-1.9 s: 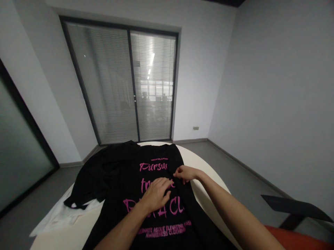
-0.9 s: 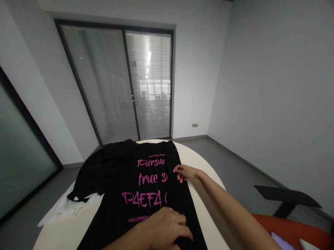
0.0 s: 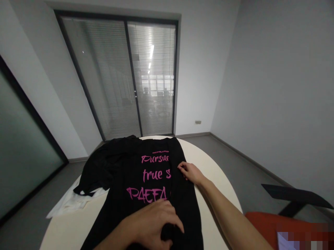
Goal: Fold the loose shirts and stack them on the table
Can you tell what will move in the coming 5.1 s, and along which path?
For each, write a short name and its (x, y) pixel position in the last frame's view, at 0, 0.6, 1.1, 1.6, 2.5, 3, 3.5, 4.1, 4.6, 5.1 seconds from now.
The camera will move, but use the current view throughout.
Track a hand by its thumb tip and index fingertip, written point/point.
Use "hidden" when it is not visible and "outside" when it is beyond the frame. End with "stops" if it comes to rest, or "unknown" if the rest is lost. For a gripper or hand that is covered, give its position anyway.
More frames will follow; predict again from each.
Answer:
left hand: (170, 243)/(180, 235) outside outside/(209, 239) (186, 237)/(193, 217) (186, 220)/(190, 214) (187, 217)/(186, 205) (189, 237)/(194, 227) (169, 223)/(173, 226) outside/(185, 246) outside
right hand: (179, 168)/(178, 169) (177, 169)/(177, 167) (172, 169)/(170, 160) (165, 155)/(168, 149) (164, 150)/(169, 149) (166, 146)/(167, 149) (180, 155)/(183, 158) (182, 159)/(183, 159) stops

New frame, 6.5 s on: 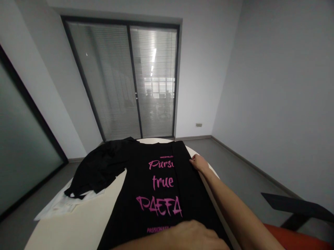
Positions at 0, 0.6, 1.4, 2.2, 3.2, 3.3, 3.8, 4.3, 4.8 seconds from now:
black T-shirt with pink lettering: (163, 193) (162, 191) (160, 190) (160, 190) (160, 190) (160, 190) (159, 187) (160, 186) (159, 184)
left hand: outside (148, 179)/(149, 170) (124, 163)/(123, 159) (116, 156)/(115, 145) (127, 171)/(127, 164) (127, 170)/(127, 165) (127, 170)/(128, 166) (128, 169)/(129, 167) (125, 171)/(130, 168)
right hand: (191, 160)/(192, 159) (172, 160)/(176, 155) unknown

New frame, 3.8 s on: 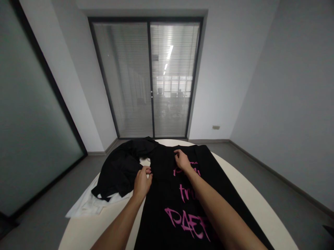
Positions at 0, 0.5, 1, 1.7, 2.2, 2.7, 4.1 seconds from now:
black T-shirt with pink lettering: (186, 199) (186, 197) (185, 194) (185, 192) (188, 198) (189, 201) (203, 201)
left hand: (150, 175)/(151, 170) (151, 174)/(153, 171) (149, 175)/(154, 173) (152, 172)/(153, 172) (154, 175)/(156, 167) (161, 180)/(159, 166) outside
right hand: (177, 156)/(175, 152) (173, 157)/(173, 153) (164, 148)/(165, 143) (164, 147)/(163, 143) (164, 171)/(164, 162) (166, 182)/(165, 171) (183, 169)/(178, 163)

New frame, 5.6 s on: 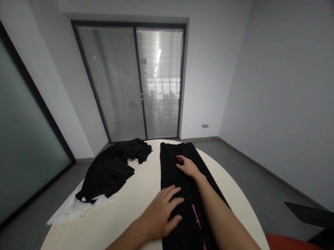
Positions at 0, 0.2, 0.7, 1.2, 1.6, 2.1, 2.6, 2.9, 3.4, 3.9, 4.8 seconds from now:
black T-shirt with pink lettering: (188, 192) (188, 191) (186, 187) (185, 180) (185, 179) (184, 176) (185, 180) (187, 186) (189, 193) (189, 193) (178, 187)
left hand: (180, 224)/(187, 206) (172, 207)/(178, 196) (169, 207)/(174, 187) (168, 209)/(174, 186) (168, 209)/(175, 187) (172, 209)/(175, 187) (168, 208)/(175, 186) (169, 208)/(176, 187) (167, 192)/(168, 182) (164, 169)/(167, 163) (164, 173)/(164, 162)
right hand: (177, 165)/(176, 158) (176, 166)/(175, 159) (174, 162)/(172, 154) (170, 147)/(168, 145) (167, 148)/(165, 144) (167, 146)/(162, 144) (172, 145)/(174, 144) (175, 156)/(178, 156) (182, 159)/(183, 157) (201, 163)/(197, 160) (191, 159)/(189, 157)

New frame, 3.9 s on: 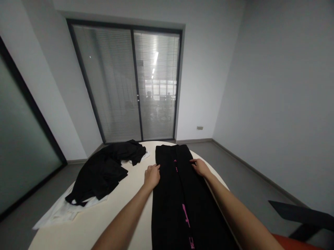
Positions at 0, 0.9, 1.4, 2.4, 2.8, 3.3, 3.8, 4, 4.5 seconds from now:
black T-shirt with pink lettering: (182, 193) (171, 188) (170, 200) (170, 202) (170, 203) (170, 203) (170, 201) (171, 201) (170, 198)
left hand: (158, 170)/(160, 164) (157, 174)/(158, 164) (159, 225)/(166, 206) outside (151, 217)/(155, 213) outside outside outside (173, 236)/(162, 245)
right hand: (194, 164)/(190, 161) (184, 160)/(182, 158) (176, 179)/(174, 172) (177, 198)/(172, 198) (173, 203)/(166, 198) (173, 208)/(166, 199) (173, 209)/(166, 197) (173, 209)/(166, 197) (177, 197)/(173, 211)

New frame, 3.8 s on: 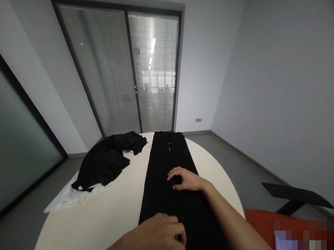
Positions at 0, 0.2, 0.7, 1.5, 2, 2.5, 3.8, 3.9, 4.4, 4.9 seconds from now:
black T-shirt with pink lettering: (172, 184) (173, 184) (172, 180) (173, 175) (172, 169) (172, 168) (167, 189) (167, 189) (167, 189) (168, 184)
left hand: outside outside (176, 211)/(166, 219) (159, 178)/(163, 174) (154, 178)/(153, 170) (153, 171)/(153, 169) (139, 245)/(143, 236) (149, 231)/(148, 228) (148, 190)/(149, 184) (147, 168)/(147, 165)
right hand: (175, 190)/(168, 181) (175, 191)/(168, 181) (179, 179)/(175, 191) (171, 190)/(167, 183) (175, 158)/(174, 155) (188, 165)/(186, 154) outside/(170, 237) outside/(171, 237) (186, 195)/(187, 186) (184, 170)/(184, 168)

